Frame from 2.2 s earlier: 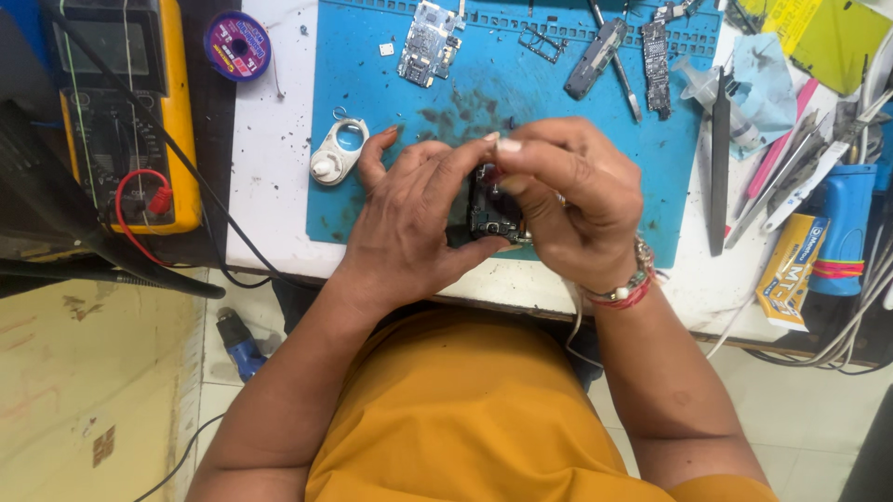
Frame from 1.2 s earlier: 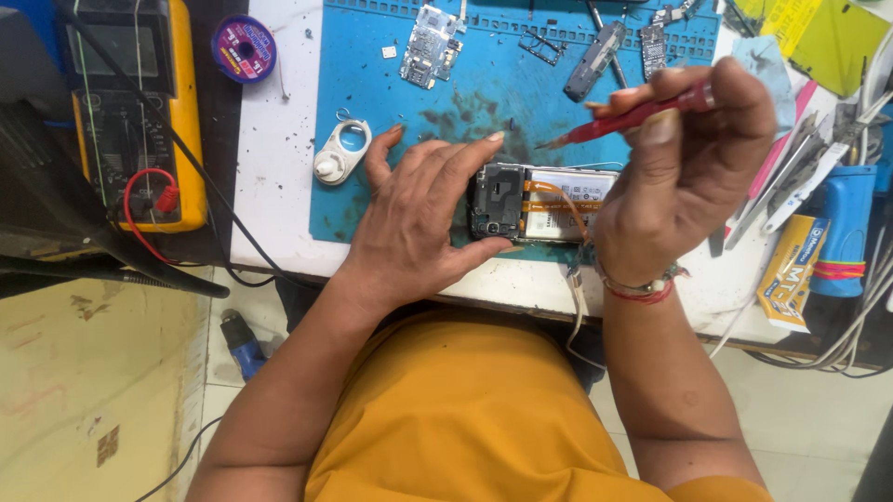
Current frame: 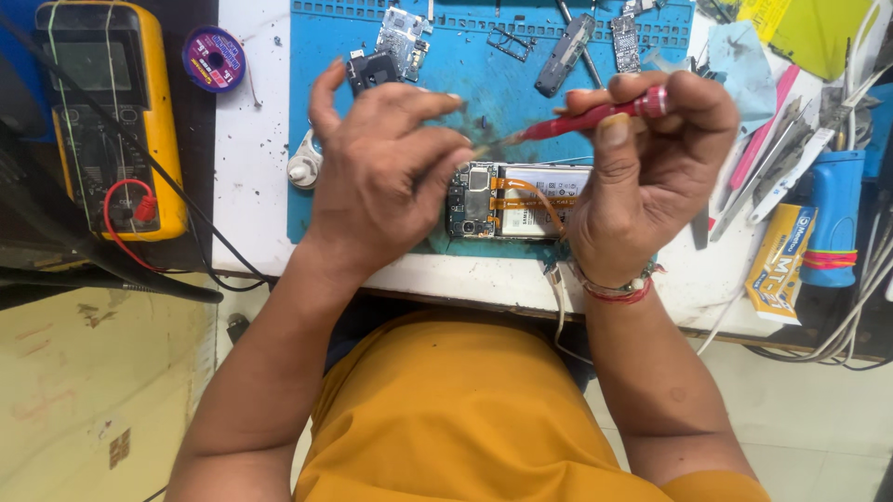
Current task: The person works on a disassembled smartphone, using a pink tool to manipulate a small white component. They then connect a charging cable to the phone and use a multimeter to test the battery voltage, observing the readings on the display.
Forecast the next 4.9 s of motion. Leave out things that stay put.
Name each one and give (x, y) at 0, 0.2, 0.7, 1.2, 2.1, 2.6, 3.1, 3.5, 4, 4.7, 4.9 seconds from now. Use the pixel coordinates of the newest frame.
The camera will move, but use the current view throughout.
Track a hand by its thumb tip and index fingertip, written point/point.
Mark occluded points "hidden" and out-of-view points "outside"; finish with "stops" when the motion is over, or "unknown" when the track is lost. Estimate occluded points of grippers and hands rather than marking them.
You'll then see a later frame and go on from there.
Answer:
pink screwdriver: (586, 119) (648, 109) (639, 109) stops
opened smartphone: (527, 202) (527, 202) (529, 202) (531, 199) (525, 184) (536, 190) (543, 191) (535, 196) (522, 196) stops
white charging cable: (560, 332) (560, 332) (560, 332) (599, 301) (624, 247) (611, 289) (726, 265) (739, 170) (726, 128) stops
yellow multimeter: (112, 123) (112, 123) (112, 123) (112, 123) (112, 123) (112, 123) (112, 123) (112, 123) (112, 123) (132, 125) (136, 137)
left hand: (466, 153)/(459, 152) (458, 178)/(452, 161) (500, 253)/(484, 209) (505, 256)/(488, 207) (511, 244)/(483, 185) (503, 245)/(492, 182) (502, 237)/(494, 180) (501, 237)/(495, 179) (478, 277)/(467, 220) (202, 216)/(134, 200) (208, 228)/(108, 207)
right hand: (615, 121)/(666, 96) (627, 113)/(687, 86) (610, 198)/(632, 189) (598, 278)/(612, 272) (624, 210)/(639, 165) (589, 301)/(644, 278) (770, 329)/(747, 320) (852, 125)/(865, 80) (789, 217)/(812, 185) (548, 273)/(551, 270) (519, 285)/(521, 280)

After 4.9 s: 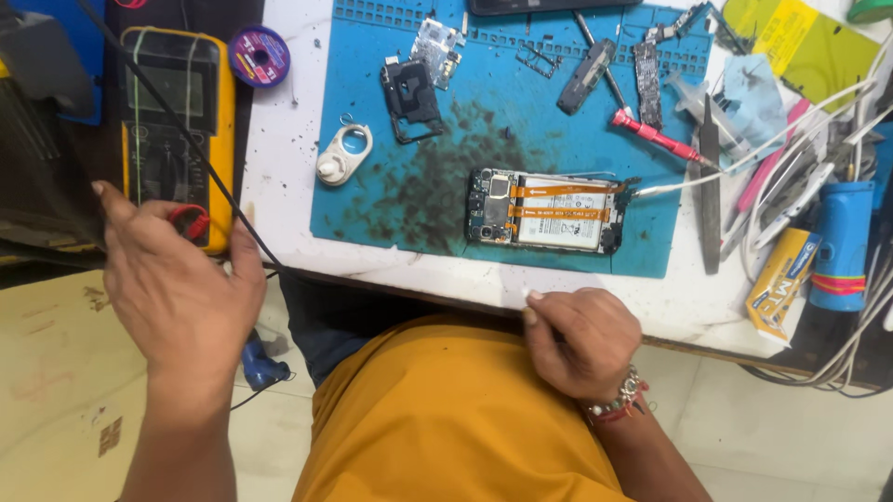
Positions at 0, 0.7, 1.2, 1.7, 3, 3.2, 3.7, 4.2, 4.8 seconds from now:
yellow multimeter: (177, 137) (118, 278) (65, 303) (337, 190) (342, 129) (341, 129) (344, 131) (332, 140) (332, 140)
red multimeter lead: (187, 212) (126, 400) (136, 393) (329, 246) (305, 247) (305, 247) (305, 247) (305, 247) (329, 290)
black multimeter lead: hidden (139, 374) (145, 369) hidden (275, 274) (275, 274) (275, 274) (275, 274) (309, 274)
left hand: (235, 227)/(147, 200) (120, 285)/(81, 279) (156, 331)/(31, 297) (377, 268)/(307, 246) (307, 179)/(331, 163) (312, 184)/(332, 169) (317, 188)/(330, 174) (307, 262)/(265, 233) (354, 324)/(351, 332)
right hand: (531, 303)/(535, 298) (448, 322)/(440, 301) (275, 222)/(259, 156) (497, 337)/(495, 325) (476, 310)/(479, 299) (477, 310)/(480, 299) (476, 306)/(479, 296) (475, 309)/(476, 297) (471, 314)/(472, 303)

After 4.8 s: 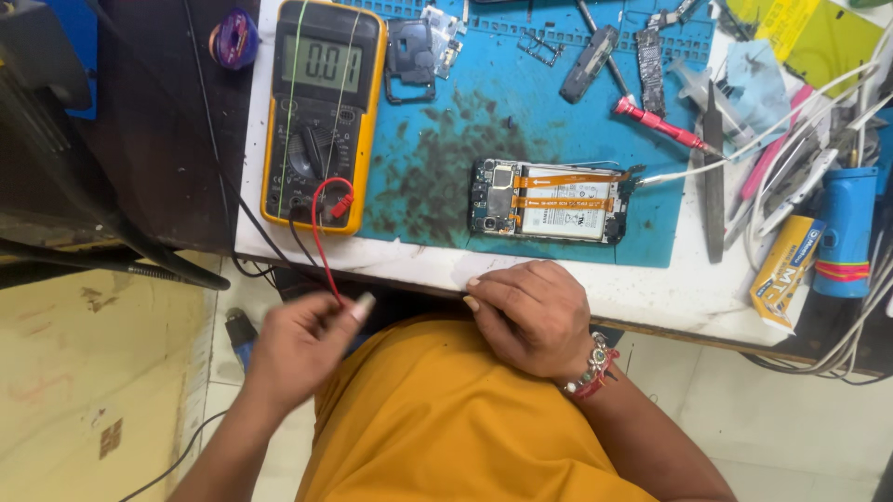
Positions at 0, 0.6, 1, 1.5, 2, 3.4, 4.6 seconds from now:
red multimeter lead: (328, 273) (366, 304) (420, 286) (356, 320) (336, 299) (292, 265) (288, 259)
black multimeter lead: (307, 257) (417, 317) (447, 328) (291, 250) (522, 291) (539, 280) (534, 282)
left hand: (353, 308)/(350, 316) (252, 295)/(313, 333) (409, 434)/(443, 387) (505, 334)/(509, 315) (456, 278)/(466, 263) (469, 200)/(501, 171) (478, 218)/(503, 163)
right hand: (473, 297)/(474, 286) (520, 343)/(497, 327) (624, 320)/(619, 299) (560, 332)/(568, 311) (607, 292)/(621, 271) (579, 229)/(591, 215) (569, 229)/(582, 207)

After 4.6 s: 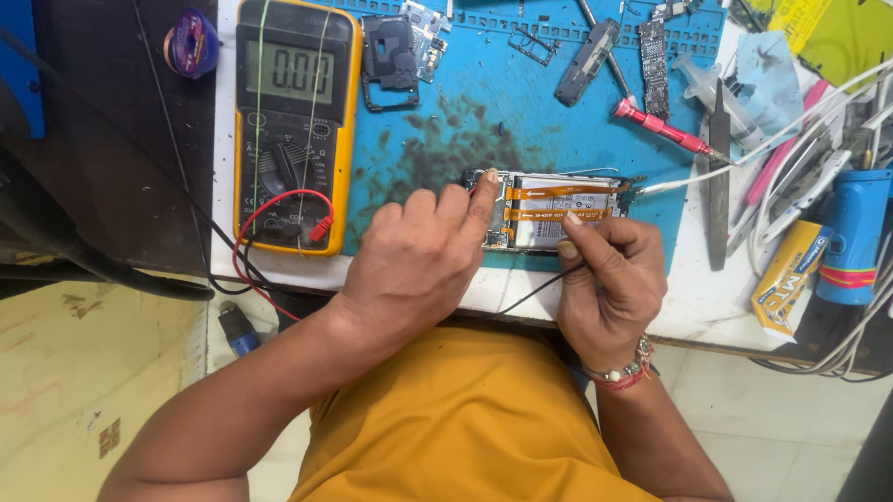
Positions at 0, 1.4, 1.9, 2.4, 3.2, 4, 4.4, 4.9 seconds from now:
black multimeter lead: (523, 300) (497, 294) stops
left hand: (462, 231)/(486, 171) (488, 252)/(482, 167) unknown
right hand: (560, 239)/(573, 217) (534, 229)/(534, 212) (533, 234)/(532, 218) stops

